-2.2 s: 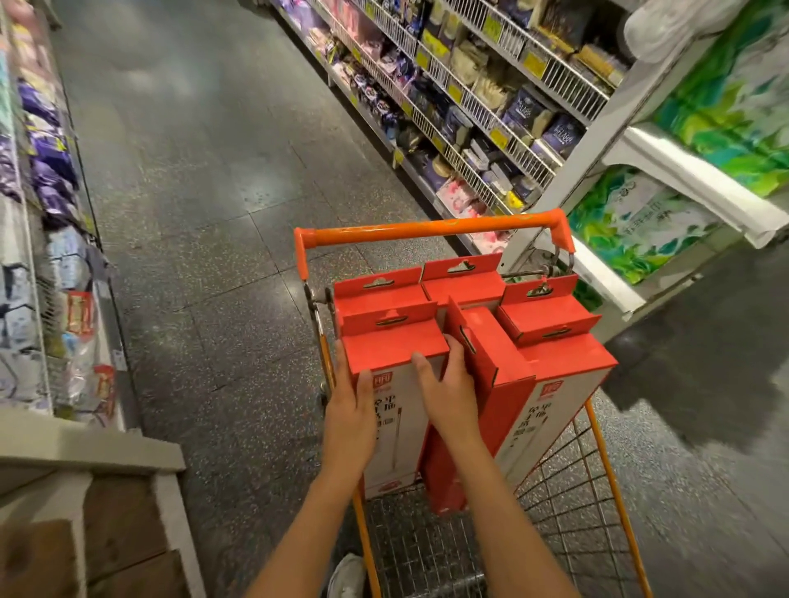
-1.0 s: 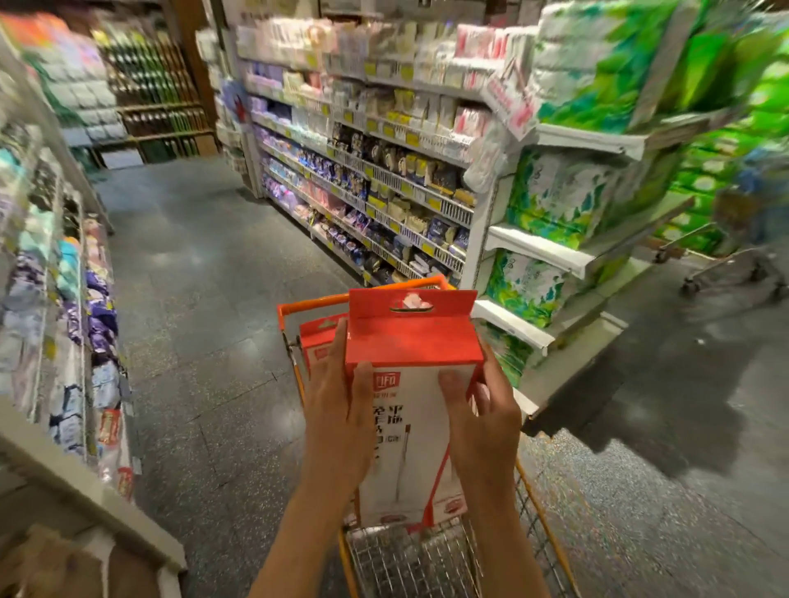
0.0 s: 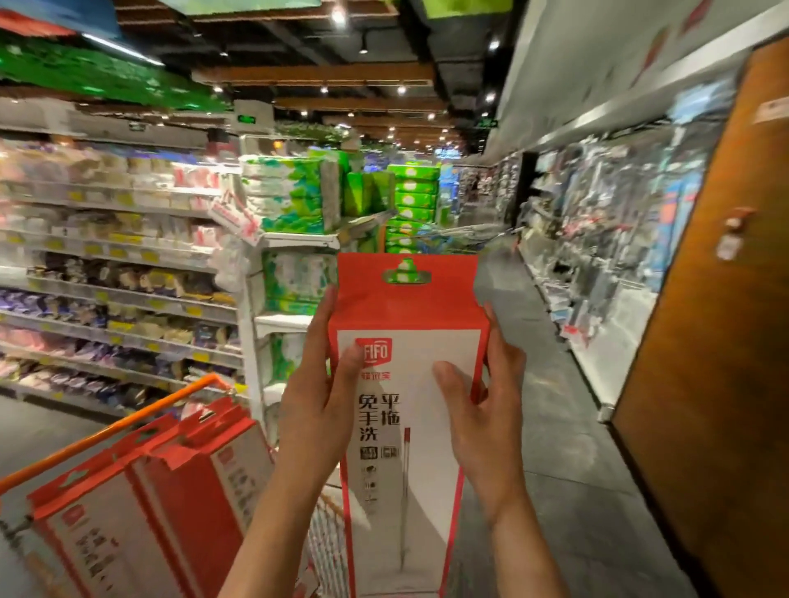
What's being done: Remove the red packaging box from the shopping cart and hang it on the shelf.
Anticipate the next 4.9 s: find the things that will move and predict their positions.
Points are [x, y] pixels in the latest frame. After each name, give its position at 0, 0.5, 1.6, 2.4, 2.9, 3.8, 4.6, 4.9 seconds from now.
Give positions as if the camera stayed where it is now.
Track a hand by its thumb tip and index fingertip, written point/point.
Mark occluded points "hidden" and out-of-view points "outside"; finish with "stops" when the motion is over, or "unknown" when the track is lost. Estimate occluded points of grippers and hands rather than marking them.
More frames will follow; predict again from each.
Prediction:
red and white mop box: [404, 444] outside hidden hidden hidden hidden hidden hidden
left hand: [356, 346]/[330, 284] [455, 459]/[426, 364] unknown
right hand: [437, 365]/[484, 305] [579, 496]/[722, 470] unknown

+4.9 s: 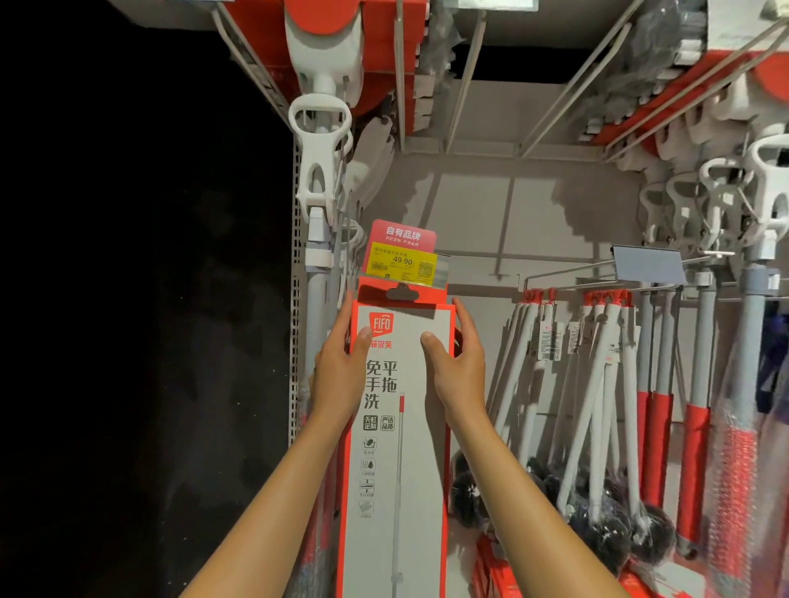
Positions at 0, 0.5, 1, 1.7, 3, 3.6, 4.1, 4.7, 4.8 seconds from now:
red and white mop box: [397, 459] [408, 444] [402, 421] [399, 409] [397, 414] [397, 405] [397, 396] [398, 383] [398, 384]
left hand: [372, 324]/[352, 289] [367, 335]/[372, 327] [375, 309]/[362, 295] [380, 339]/[369, 338] [376, 438]/[366, 414] [375, 417]/[370, 402] [375, 421]/[370, 411] stops
right hand: [427, 334]/[446, 298] [431, 323]/[449, 295] [424, 317]/[438, 290] [416, 336]/[438, 314] [410, 444]/[425, 419] [407, 421]/[422, 399] [404, 427]/[419, 405] [409, 414]/[421, 398] [410, 414]/[422, 399]

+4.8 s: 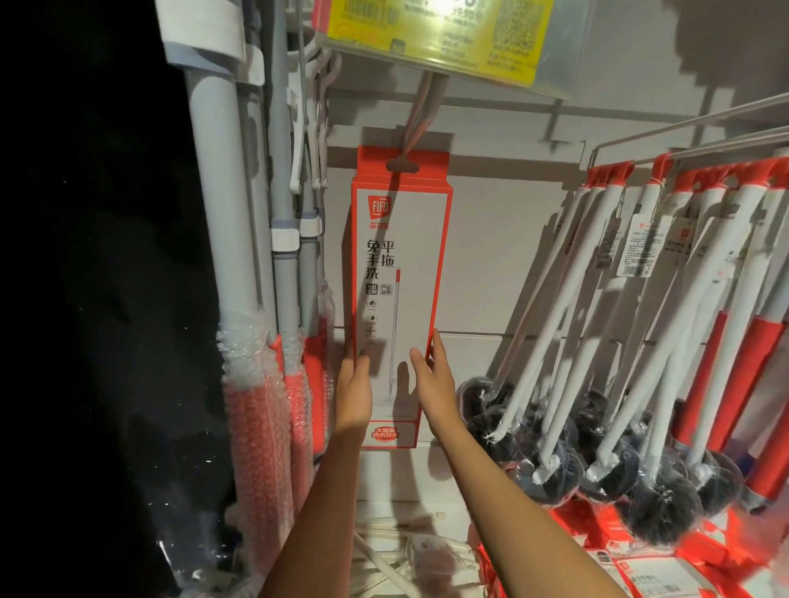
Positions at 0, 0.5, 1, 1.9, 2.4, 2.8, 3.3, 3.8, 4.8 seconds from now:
left hand: [365, 355]/[359, 340] [398, 410]/[372, 372] outside/[348, 561] unknown
right hand: [413, 349]/[428, 327] [445, 414]/[455, 359] outside/[466, 529] unknown

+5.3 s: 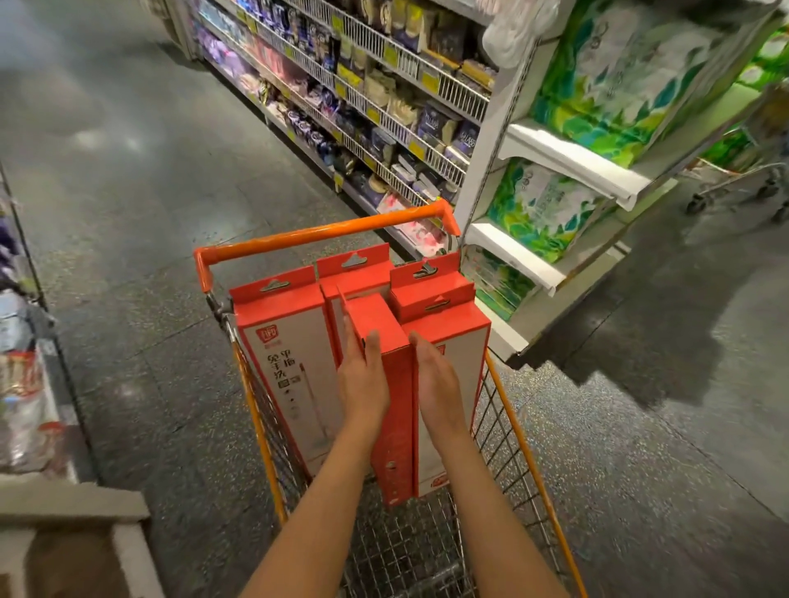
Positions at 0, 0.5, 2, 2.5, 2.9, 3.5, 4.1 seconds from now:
red and white mop box: [390, 395] [369, 421] outside hidden hidden hidden hidden
left hand: [374, 328]/[349, 315] [329, 388]/[347, 384] unknown
right hand: [419, 339]/[403, 327] [370, 394]/[384, 361] unknown

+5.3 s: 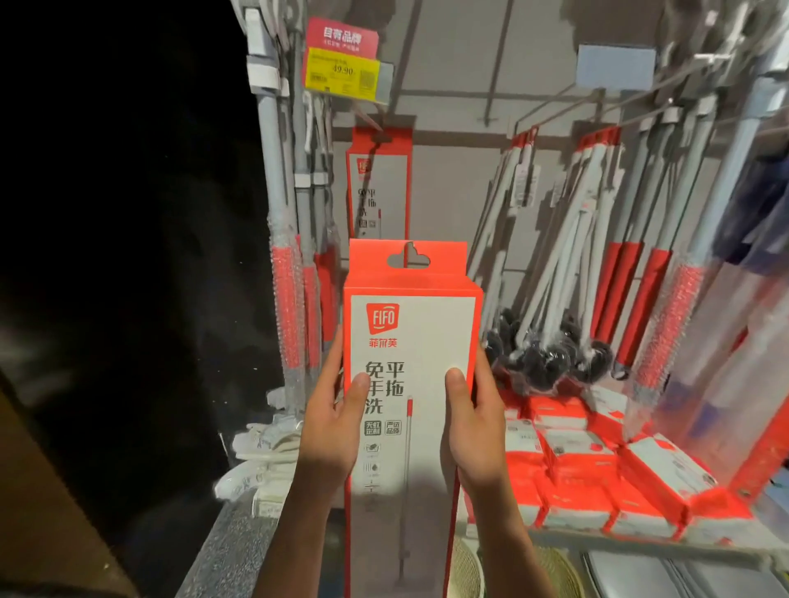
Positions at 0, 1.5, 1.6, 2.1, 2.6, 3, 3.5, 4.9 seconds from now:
red and white mop box: [407, 444] [352, 290] [353, 291] [351, 290] [354, 286] [360, 280] [372, 266] [377, 260]
left hand: [365, 374]/[353, 328] [315, 208]/[299, 173] [316, 210]/[298, 175] [311, 216]/[298, 178] [321, 205]/[309, 173] [326, 192]/[314, 162] [342, 189]/[347, 195] [355, 190]/[348, 186]
right hand: [453, 369]/[460, 330] [389, 211]/[398, 179] [388, 211]/[397, 180] [385, 215]/[400, 185] [391, 205]/[397, 177] [395, 194]/[406, 167] [401, 185]/[408, 165] [400, 198]/[412, 182]

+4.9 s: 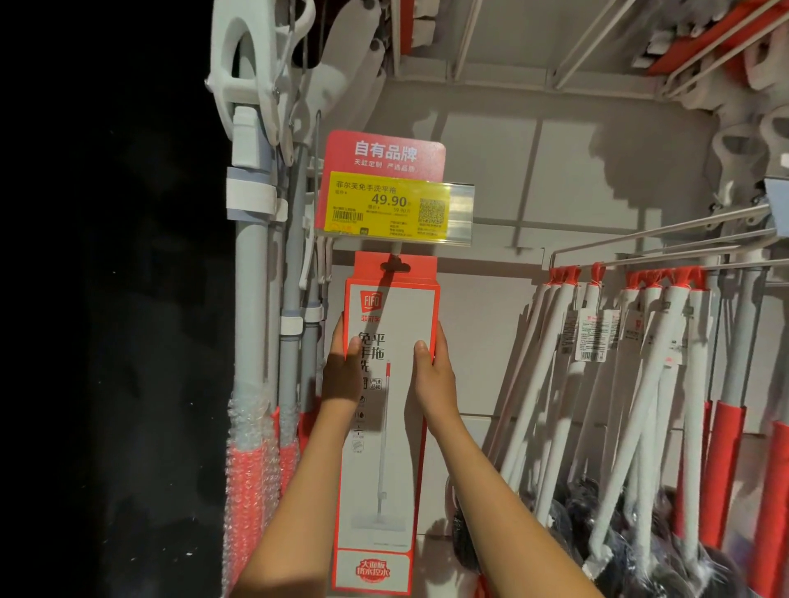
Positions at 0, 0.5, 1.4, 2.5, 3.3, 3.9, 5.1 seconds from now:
red and white mop box: [386, 425] [388, 416] [379, 408] [379, 408] hidden hidden hidden
left hand: [362, 332]/[348, 322] [360, 337]/[359, 333] [386, 513]/[369, 438] unknown
right hand: [420, 342]/[433, 320] [423, 344]/[426, 328] [432, 506]/[459, 440] unknown

